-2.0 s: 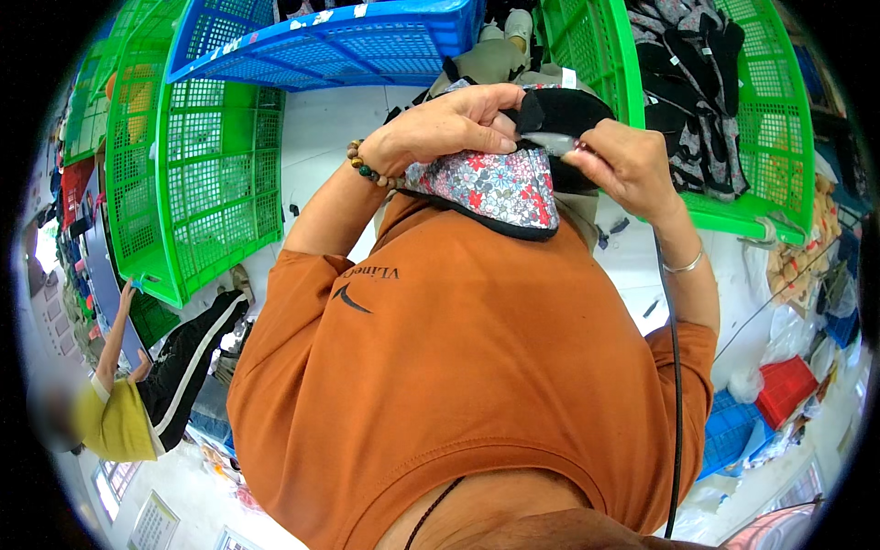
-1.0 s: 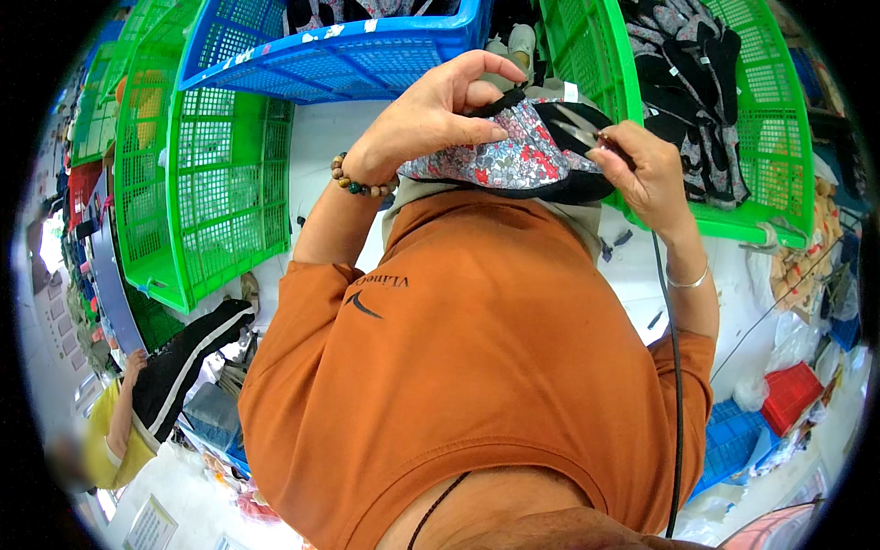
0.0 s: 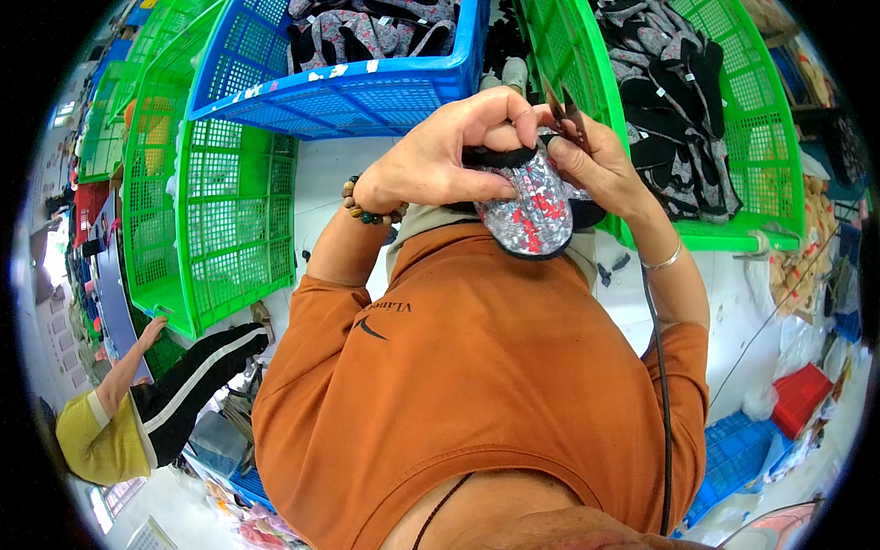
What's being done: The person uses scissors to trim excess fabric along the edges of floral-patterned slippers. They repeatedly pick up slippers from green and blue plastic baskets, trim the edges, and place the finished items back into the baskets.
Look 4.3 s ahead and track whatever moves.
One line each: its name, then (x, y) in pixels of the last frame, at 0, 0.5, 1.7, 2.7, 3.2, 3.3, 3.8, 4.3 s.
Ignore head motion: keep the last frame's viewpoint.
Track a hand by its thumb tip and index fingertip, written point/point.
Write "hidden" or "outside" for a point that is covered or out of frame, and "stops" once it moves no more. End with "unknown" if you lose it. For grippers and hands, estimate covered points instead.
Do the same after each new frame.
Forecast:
small thread snips: (569, 121) (552, 150) outside outside outside outside outside outside
floral slipper with black lining: (525, 199) (530, 80) outside outside outside outside outside (506, 1)
left hand: (516, 201)/(534, 139) (489, 154)/(499, 137) outside outside outside outside outside outside
right hand: (546, 145)/(529, 127) (550, 158)/(555, 144) outside outside outside outside outside outside

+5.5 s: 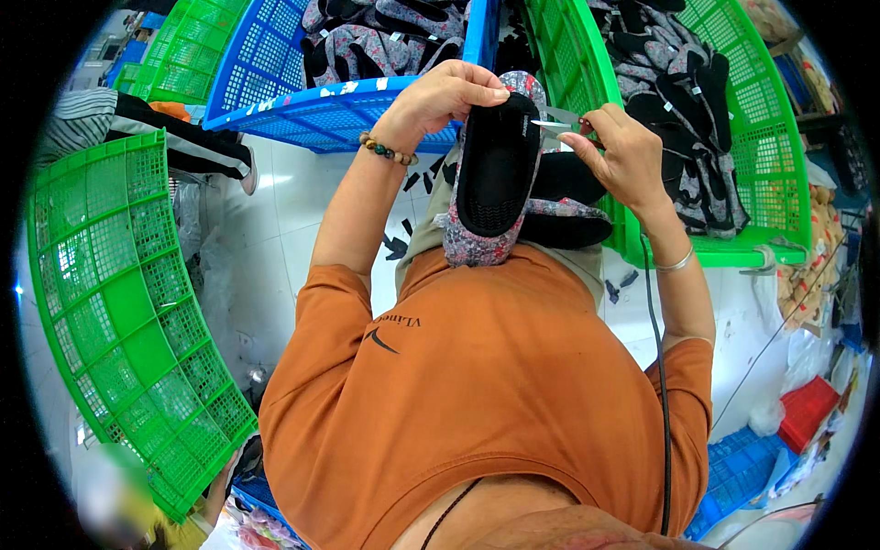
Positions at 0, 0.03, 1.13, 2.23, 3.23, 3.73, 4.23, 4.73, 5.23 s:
small thread snips: (569, 125) (570, 123) (569, 94) (541, 105) (635, 148) (670, 199) (663, 201) (652, 194) (655, 200)
floral slipper with black lining: (495, 172) (495, 170) (496, 165) (502, 174) (543, 200) (558, 216) stops
left hand: (507, 95)/(510, 98) (507, 94)/(511, 96) (499, 87)/(503, 90) (519, 107)/(529, 99) (583, 150)/(595, 150) (616, 174)/(621, 179) stops
right hand: (565, 138)/(591, 130) (564, 136)/(590, 129) (557, 106)/(583, 109) (541, 120)/(548, 106) (619, 165)/(616, 165) (663, 210)/(683, 214) (660, 214)/(684, 223) (651, 206)/(676, 212) (652, 214)/(679, 221)

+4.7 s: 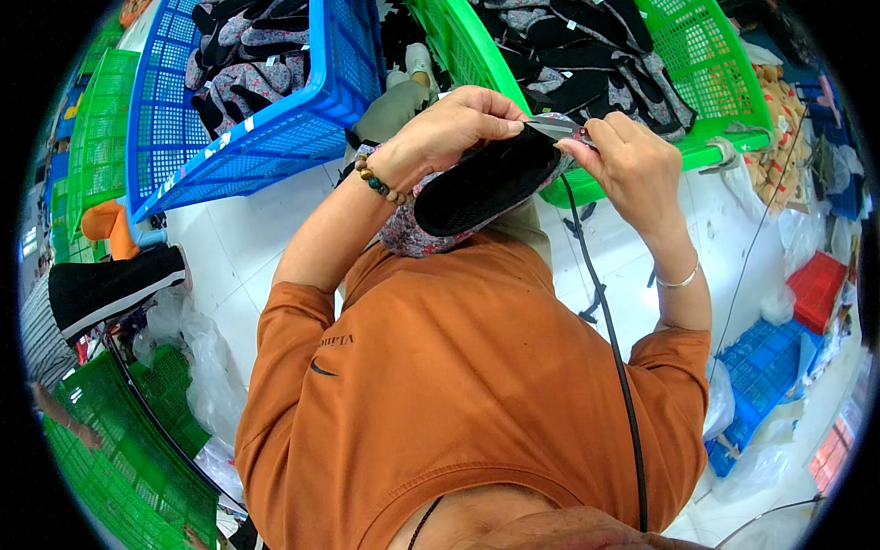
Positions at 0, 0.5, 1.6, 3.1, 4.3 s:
small thread snips: (564, 131) (569, 136) (539, 124) (659, 54) (599, 97)
floral slipper with black lining: (481, 186) (481, 185) (470, 183) (267, 82) hidden
stack of black-soled floral slippers: hidden hidden hidden (597, 86) (582, 100)
left hand: (521, 128)/(525, 133) (519, 122)/(524, 128) (508, 116)/(512, 121) (238, 99)/(238, 98) (290, 87)/(292, 82)
right hand: (567, 145)/(600, 143) (571, 155)/(607, 152) (522, 144)/(556, 123) (643, 53)/(633, 62) (576, 96)/(590, 108)

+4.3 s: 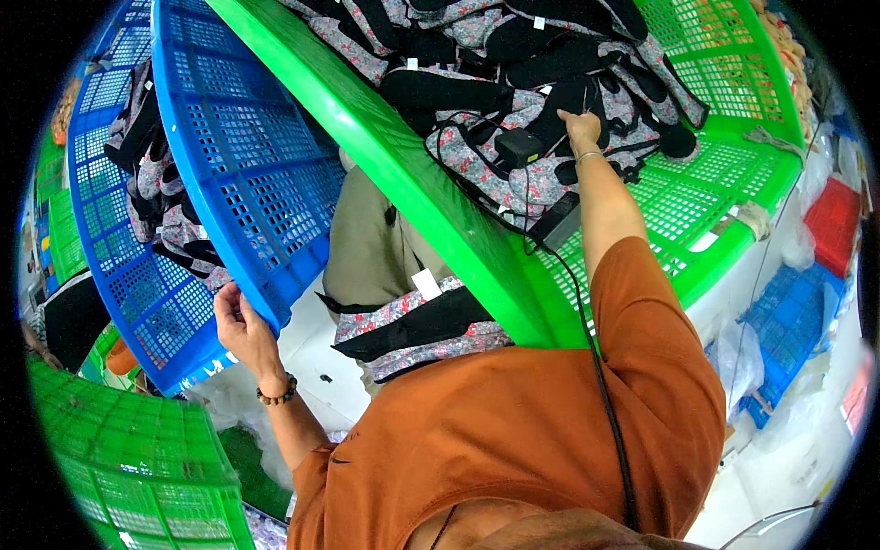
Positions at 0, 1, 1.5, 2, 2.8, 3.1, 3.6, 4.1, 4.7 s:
small thread snips: (587, 104) (611, 109) (622, 112) (610, 110) (590, 108) (586, 105) (569, 75) (547, 34) (628, 77)
stack of black-soled floral slippers: (567, 110) (600, 122) (597, 113) (594, 114) (564, 98) (575, 78) (548, 58) (513, 44) (605, 84)
left hand: (239, 293)/(237, 284) (233, 299)/(234, 291) (231, 302)/(233, 294) (231, 304)/(233, 297) (234, 303)/(236, 295) (234, 301)/(237, 292) (232, 309)/(235, 301) stops
right hand: (560, 112)/(578, 118) (619, 122)/(619, 139) (601, 110)/(629, 131) (602, 105)/(616, 119) (563, 95)/(561, 93) (575, 74)/(570, 73) (550, 56)/(552, 63) (513, 41)/(541, 29) (605, 82)/(620, 83)

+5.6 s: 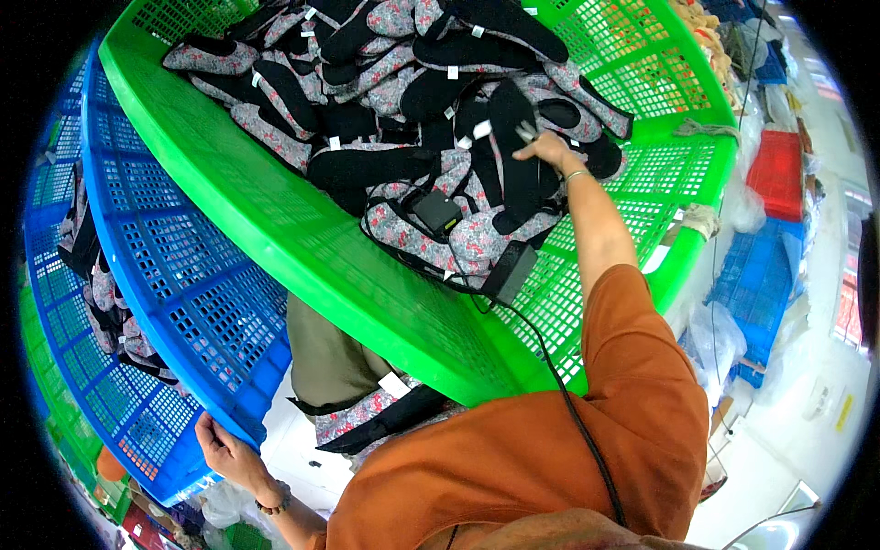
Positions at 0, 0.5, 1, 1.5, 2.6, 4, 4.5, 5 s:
small thread snips: (528, 133) (587, 104) (572, 99) (516, 143) (421, 499) (373, 436) (362, 410) (383, 420)
stack of black-soled floral slippers: (512, 148) (569, 116) (560, 111) (510, 163) outside outside hidden hidden
floral slipper with black lining: hidden hidden hidden hidden (380, 479) (330, 440) (357, 415) (337, 452)
left hand: (211, 422)/(210, 413) (206, 435)/(203, 426) (203, 433)/(201, 424) (218, 415)/(217, 402) (245, 517)/(257, 485) (299, 451)/(292, 435) unknown
right hand: (522, 150)/(533, 135) (570, 117)/(579, 108) (561, 117)/(572, 113) (519, 165)/(530, 148) (448, 503)/(428, 483) (380, 448)/(377, 419) (401, 417)/(375, 410) (409, 428)/(387, 425)

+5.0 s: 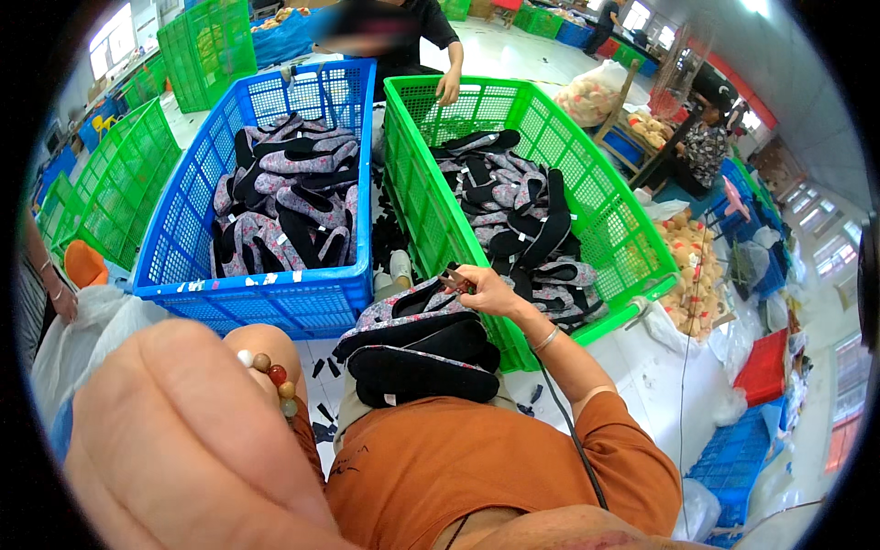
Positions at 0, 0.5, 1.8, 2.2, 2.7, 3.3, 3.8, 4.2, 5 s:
small thread snips: (457, 282) (456, 286) (472, 283) (457, 262) (457, 256) (468, 237) (470, 265) (526, 262) (507, 284)
floral slipper with black lining: (406, 302) (409, 301) (423, 297) (429, 293) (419, 292) (442, 283) (441, 305) (448, 316) (457, 314)
left hand: outside outside (370, 313)/(375, 309) (400, 313)/(401, 307) (399, 329)/(398, 323) (396, 323)/(396, 314) (446, 295)/(435, 282) (457, 302)/(457, 297) (475, 295)/(477, 282)
right hand: (462, 298)/(453, 291) (461, 303)/(458, 297) (473, 288)/(474, 285) (465, 271)/(462, 262) (475, 255)/(473, 254) (467, 250)/(482, 239) (456, 279)/(465, 276) (507, 277)/(505, 275) (490, 301)/(486, 297)

